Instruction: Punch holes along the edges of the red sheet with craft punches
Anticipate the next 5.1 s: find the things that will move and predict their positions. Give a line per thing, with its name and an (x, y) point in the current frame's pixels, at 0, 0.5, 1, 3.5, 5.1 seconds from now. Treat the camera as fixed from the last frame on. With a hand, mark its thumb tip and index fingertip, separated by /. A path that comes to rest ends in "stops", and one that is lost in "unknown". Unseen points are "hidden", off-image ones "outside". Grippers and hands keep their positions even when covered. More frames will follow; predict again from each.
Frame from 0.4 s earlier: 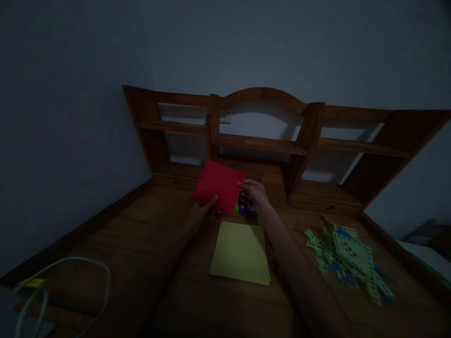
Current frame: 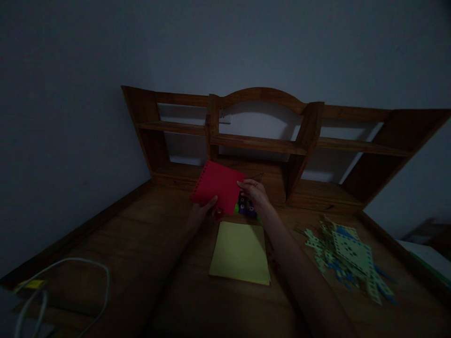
red paper sheet: (218, 187) (221, 185) (223, 184) (215, 183) (215, 176)
left hand: (217, 198)/(214, 201) (214, 196)/(214, 211) (212, 194)/(212, 211) (219, 203)/(215, 212) (216, 199)/(214, 207)
right hand: (237, 183)/(241, 183) (241, 181)/(244, 182) (243, 181)/(246, 181) (232, 197)/(233, 199) (232, 192)/(235, 195)

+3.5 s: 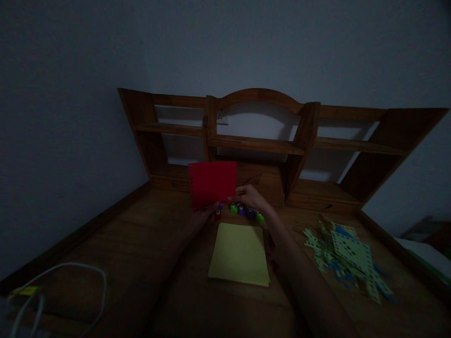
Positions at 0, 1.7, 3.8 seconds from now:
left hand: (217, 204)/(214, 213) (214, 200)/(213, 208) (216, 203)/(216, 202)

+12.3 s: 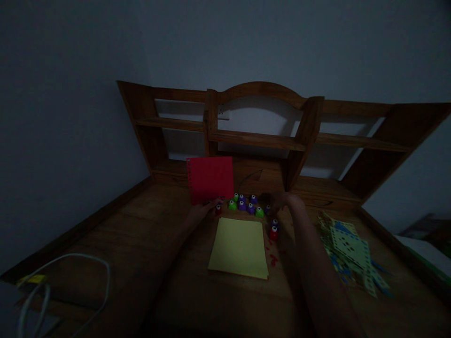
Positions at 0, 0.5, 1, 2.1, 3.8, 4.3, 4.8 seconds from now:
red paper sheet: (211, 179) (211, 179) (212, 179) hidden (215, 183) (222, 187) (228, 191)
purple craft punch: (268, 209) (265, 200) (261, 190) hidden (256, 217) (250, 231) (253, 229)

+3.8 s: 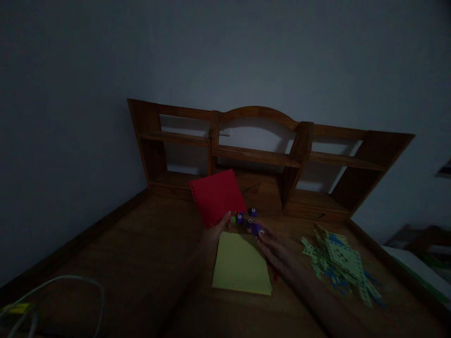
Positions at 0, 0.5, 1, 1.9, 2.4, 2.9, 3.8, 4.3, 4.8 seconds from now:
red paper sheet: (218, 197) (225, 201) (231, 205) (235, 207) (234, 207) (236, 208) (235, 213) (238, 214) (240, 214)
purple craft punch: (259, 231) (254, 245) (256, 243) (255, 239) stops
right hand: (262, 234)/(258, 225) (252, 258)/(250, 240) (256, 238)/(248, 234) (250, 247)/(249, 236) (250, 248)/(248, 236) (250, 248)/(249, 238) (253, 246)/(251, 241) (256, 242)/(253, 238) (258, 240)/(254, 241)

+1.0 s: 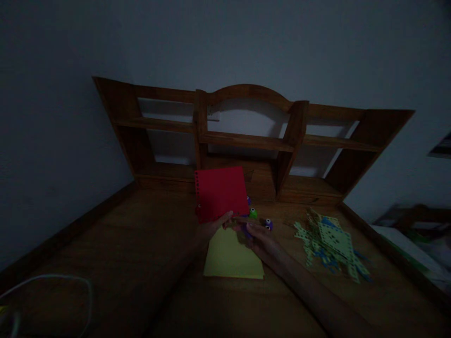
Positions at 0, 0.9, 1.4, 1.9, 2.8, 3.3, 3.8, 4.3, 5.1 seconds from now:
red paper sheet: (221, 193) (225, 196) (225, 196) (226, 196) (226, 201) (229, 203) stops
left hand: (230, 211)/(227, 223) (236, 216)/(232, 226) (236, 217)/(233, 227) (237, 218)/(231, 228) (238, 220)/(230, 233) (241, 223)/(234, 236) (240, 225)/(233, 236) (241, 224)/(233, 236) (242, 224)/(237, 236)
right hand: (247, 226)/(239, 222) (241, 236)/(240, 224) (240, 236)/(239, 224) (240, 236)/(240, 226) (243, 234)/(242, 229) (247, 230)/(244, 226) stops

